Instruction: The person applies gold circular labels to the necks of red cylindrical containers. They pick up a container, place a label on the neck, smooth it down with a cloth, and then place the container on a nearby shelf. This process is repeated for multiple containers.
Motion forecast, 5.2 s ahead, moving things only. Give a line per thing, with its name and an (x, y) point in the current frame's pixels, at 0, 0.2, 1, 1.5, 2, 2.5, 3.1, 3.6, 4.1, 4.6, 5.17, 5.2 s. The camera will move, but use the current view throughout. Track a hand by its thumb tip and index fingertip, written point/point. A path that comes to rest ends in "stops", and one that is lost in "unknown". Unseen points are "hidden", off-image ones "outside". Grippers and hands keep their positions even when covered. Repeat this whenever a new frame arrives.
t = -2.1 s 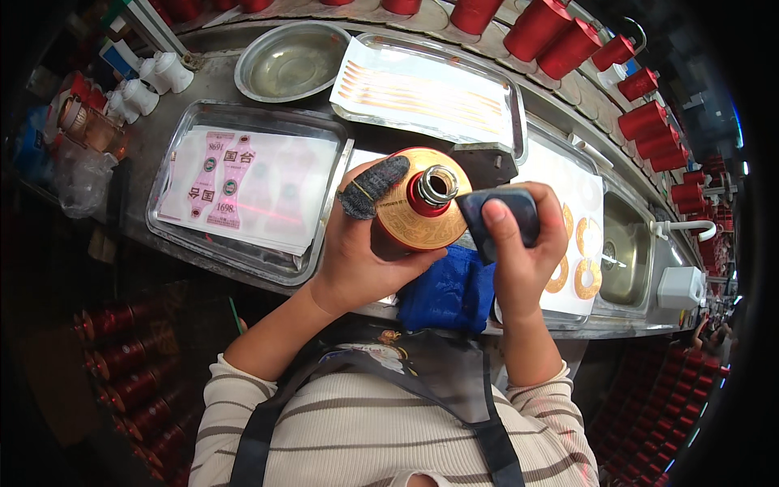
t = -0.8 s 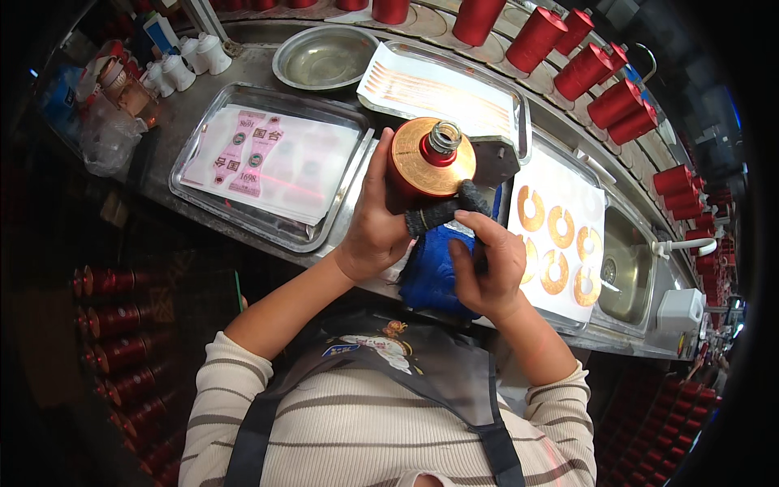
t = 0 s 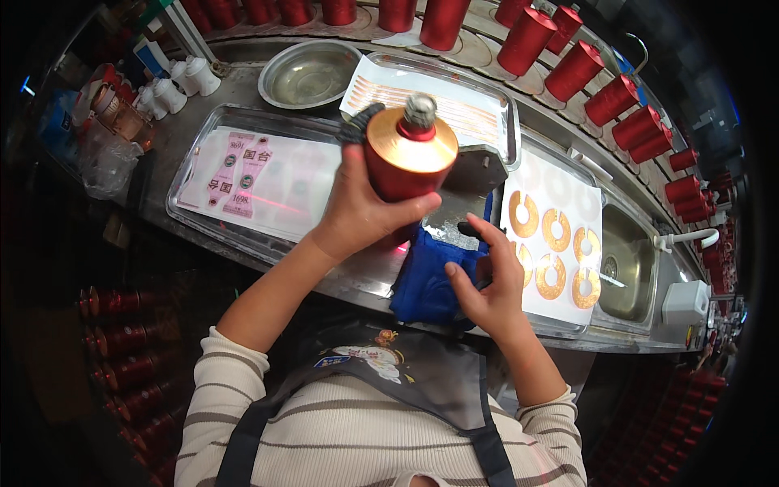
red cylindrical bottle: (407, 168) (444, 215) (459, 248) stops
pink decal label with gold lettering: (247, 180) (247, 180) (247, 180) (263, 184) (279, 187) (278, 167) (445, 288) (478, 266) (469, 266) stops
left hand: (438, 202)/(387, 137) (486, 206)/(427, 151) (492, 220)/(454, 196) (281, 173)/(271, 156) (302, 175)/(301, 133) (295, 139)/(297, 130) (397, 280)/(424, 208) (484, 205)/(490, 187) (451, 311)/(469, 236) (449, 313)/(460, 237) stops
right hand: (449, 269)/(472, 217) (442, 311)/(487, 239) (449, 324)/(491, 257) (502, 299)/(537, 241) (503, 286)/(535, 235) (494, 315)/(530, 252) (459, 320)/(493, 251) (459, 305)/(480, 256) (456, 299)/(479, 233) (464, 287)/(489, 213) stops

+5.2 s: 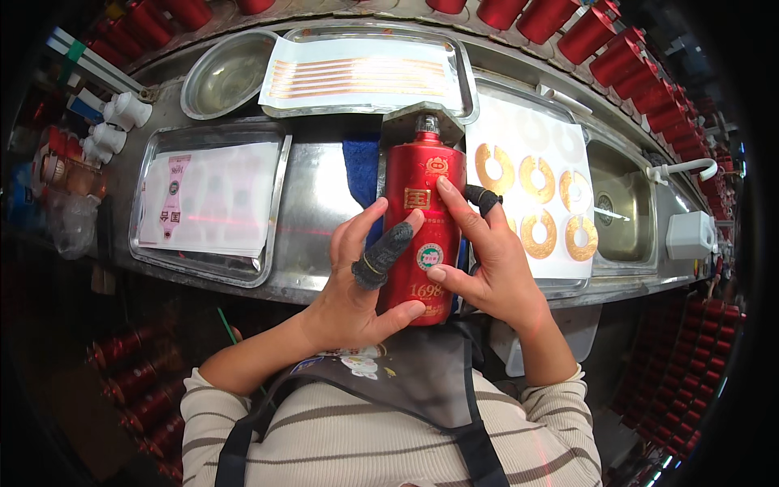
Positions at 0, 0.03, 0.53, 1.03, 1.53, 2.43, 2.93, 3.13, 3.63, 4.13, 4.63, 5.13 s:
left hand: (419, 305)/(415, 224) (419, 305)/(415, 225) (422, 308)/(426, 229) (412, 299)/(383, 197) (405, 292)/(383, 193) (407, 294)/(405, 210) (403, 290)/(404, 206) (406, 293)/(405, 209) (407, 294)/(407, 207) (405, 290)/(406, 204) (411, 292)/(404, 207) (415, 296)/(409, 205)
right hand: (429, 273)/(438, 186) (429, 273)/(438, 186) (432, 270)/(442, 183) (425, 274)/(442, 182) (433, 265)/(452, 172) (433, 302)/(447, 208) (441, 292)/(449, 206) (440, 288)/(444, 204) (439, 293)/(445, 200) (446, 279)/(464, 183) (438, 265)/(452, 177) (437, 261)/(447, 172)

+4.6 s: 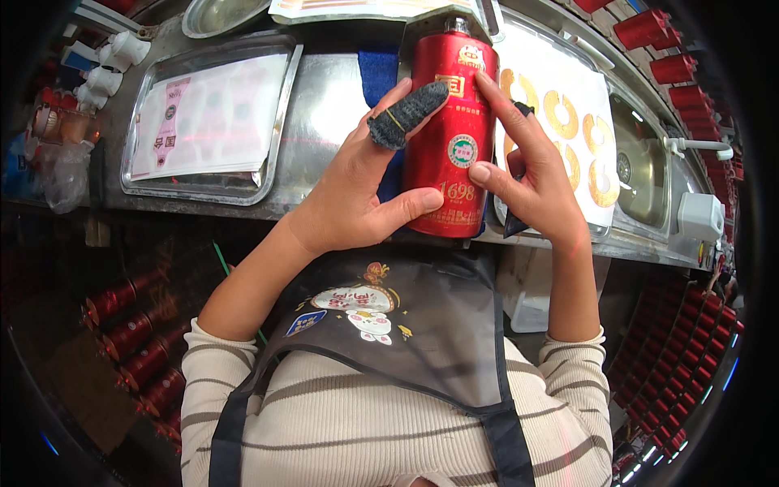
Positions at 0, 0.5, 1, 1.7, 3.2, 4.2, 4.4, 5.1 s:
dark blue scraper card: (515, 219) (515, 215) (518, 210) (518, 210) (497, 90) (511, 231) (509, 205) (395, 259)
left hand: (436, 204)/(431, 105) (442, 208)/(438, 101) (443, 205)/(436, 91) (444, 208)/(435, 91) (447, 231)/(405, 107) (430, 208)/(393, 130) (451, 241)/(442, 190) (403, 242)/(368, 163)
right hand: (467, 175)/(483, 83) (465, 172)/(478, 76) (468, 170)/(480, 70) (466, 166)/(480, 63) (499, 90)/(482, 75) (512, 214)/(523, 203) (509, 186)/(523, 180) (406, 283)/(370, 275)

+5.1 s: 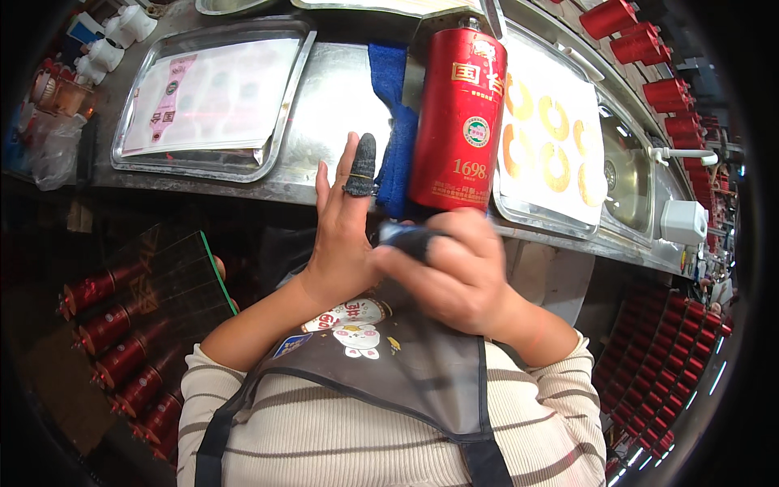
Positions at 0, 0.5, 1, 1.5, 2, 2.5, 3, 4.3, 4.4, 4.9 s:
dark blue scraper card: (402, 237) (518, 118) (510, 94) (535, 116) (487, 89) (503, 225) (495, 217) (523, 143) (529, 134) (587, 70)
left hand: (403, 228)/(374, 144) (476, 164)/(463, 109) (462, 120)/(451, 95) (493, 97)/(467, 79) (384, 183)/(380, 141) (431, 188)/(419, 122) (408, 225)/(393, 185) outside outside outside
right hand: (411, 266)/(378, 251) (511, 92)/(523, 83) (507, 71)/(518, 63) (536, 96)/(545, 93) (491, 101)/(488, 86) (505, 204)/(514, 201) (499, 197)/(511, 191) (537, 129)/(532, 124) (544, 116)/(539, 121) (548, 30)/(543, 24)

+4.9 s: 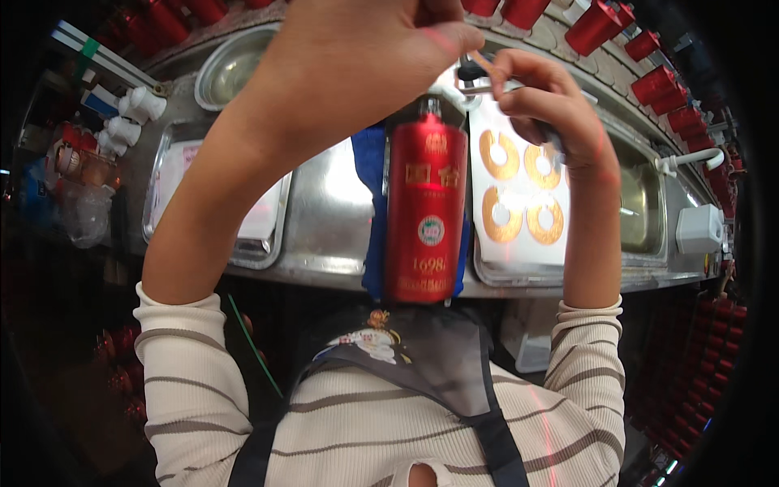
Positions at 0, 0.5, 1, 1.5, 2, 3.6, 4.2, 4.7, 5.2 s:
dark blue scraper card: (550, 136) (495, 351) (498, 326) (492, 323) (488, 323) hidden (463, 325) (474, 323) (478, 322)
thin gold strip decal: (482, 63) (429, 305) (436, 274) (431, 274) (430, 274) (427, 274) (432, 275) stops
left hand: (474, 43)/(469, 14) (385, 303)/(374, 264) (393, 269)/(374, 218) (391, 267)/(381, 229) (390, 265)/(382, 260) (413, 271)/(388, 208) (412, 271)/(395, 214) stops
right hand: (505, 101)/(501, 93) (473, 306)/(478, 309) (479, 272)/(482, 279) (470, 273)/(475, 278) (469, 271)/(474, 278) (445, 268)/(466, 243) (451, 265)/(465, 243) (464, 266)/(465, 248) (468, 265)/(465, 246)

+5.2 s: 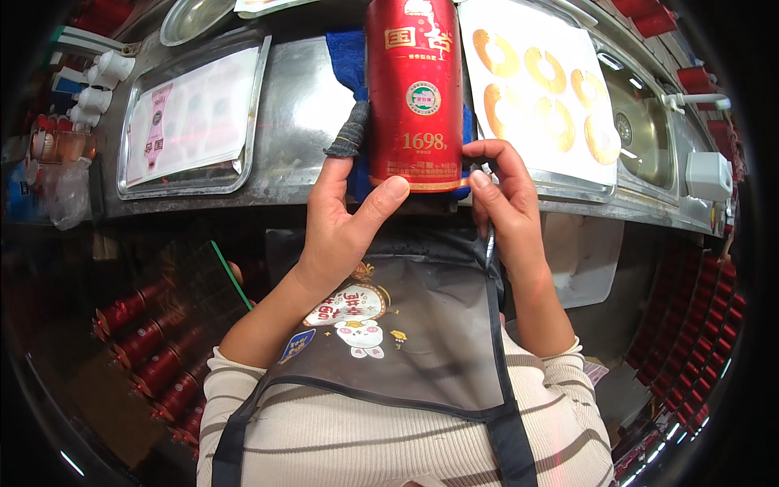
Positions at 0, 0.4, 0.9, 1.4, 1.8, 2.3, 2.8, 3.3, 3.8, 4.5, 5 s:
dark blue scraper card: (491, 243) (486, 238) (491, 248) (493, 241) (490, 241) hidden hidden hidden (512, 248) (510, 244) (508, 241)
pink decal label with gold lettering: (422, 99) (427, 99) (422, 99) (422, 99) (422, 99) (422, 99) (377, 101) (381, 102) (381, 101) hidden hidden
left hand: (400, 181)/(375, 113) (440, 198)/(393, 125) (377, 188)/(359, 131) (405, 233)/(387, 219) (407, 231)/(376, 227) (432, 227)/(417, 201) (419, 205)/(390, 128) (389, 228)/(384, 185) (414, 210)/(433, 181) (387, 226)/(382, 184) (435, 201)/(440, 180)
right hand: (472, 171)/(465, 152) (467, 175)/(473, 150) (472, 177)/(485, 154) (472, 168)/(483, 149) (465, 168)/(478, 146) (465, 170)/(470, 145) (462, 195)/(472, 189) (480, 183)/(491, 190) (473, 179)/(483, 183) (471, 182)/(476, 186) (469, 178)/(473, 180)

